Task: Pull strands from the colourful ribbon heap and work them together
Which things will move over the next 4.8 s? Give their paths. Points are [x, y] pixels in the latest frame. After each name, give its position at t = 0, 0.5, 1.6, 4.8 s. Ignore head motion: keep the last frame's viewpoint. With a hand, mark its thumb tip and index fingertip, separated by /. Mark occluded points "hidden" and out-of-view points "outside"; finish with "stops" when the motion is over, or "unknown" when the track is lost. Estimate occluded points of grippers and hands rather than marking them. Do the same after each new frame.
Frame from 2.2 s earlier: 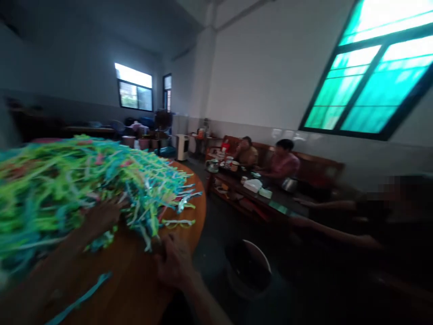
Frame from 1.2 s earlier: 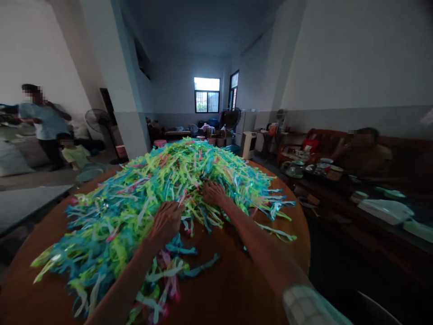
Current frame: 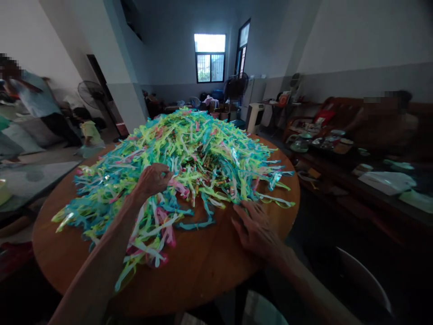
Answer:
blue ribbon strand: [196, 226] [196, 226] [220, 232] [231, 227]
right hand: [236, 219]/[232, 206] [234, 218]/[225, 211] [241, 244]/[234, 240] [230, 233]/[230, 228]

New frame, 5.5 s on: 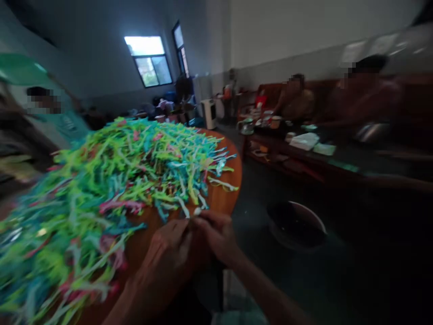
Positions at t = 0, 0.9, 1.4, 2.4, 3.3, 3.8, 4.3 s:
blue ribbon strand: [192, 218] [206, 219] [202, 225] [197, 229] [196, 231] [144, 280] hidden
right hand: [195, 221]/[190, 223] [213, 223]/[207, 219] [209, 231]/[202, 225] [205, 235]/[197, 229] [203, 238]/[196, 233] [149, 259]/[158, 272] [148, 214]/[148, 210]

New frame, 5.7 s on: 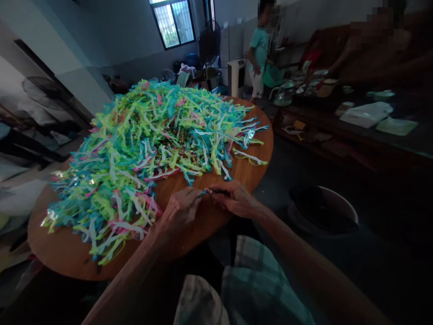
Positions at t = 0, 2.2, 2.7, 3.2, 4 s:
yellow-green ribbon strand: hidden hidden [184, 198] [195, 199] [200, 193]
right hand: [212, 196]/[208, 200] [182, 175]/[180, 174] [187, 195]/[188, 200] unknown

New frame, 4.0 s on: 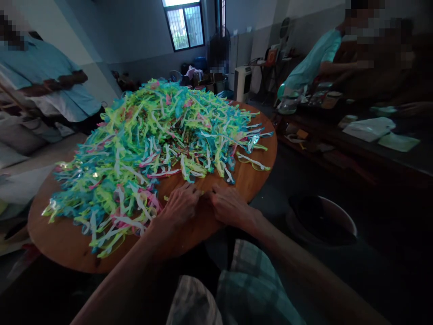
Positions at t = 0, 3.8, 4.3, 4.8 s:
right hand: [214, 202]/[212, 201] [229, 222]/[218, 210] unknown

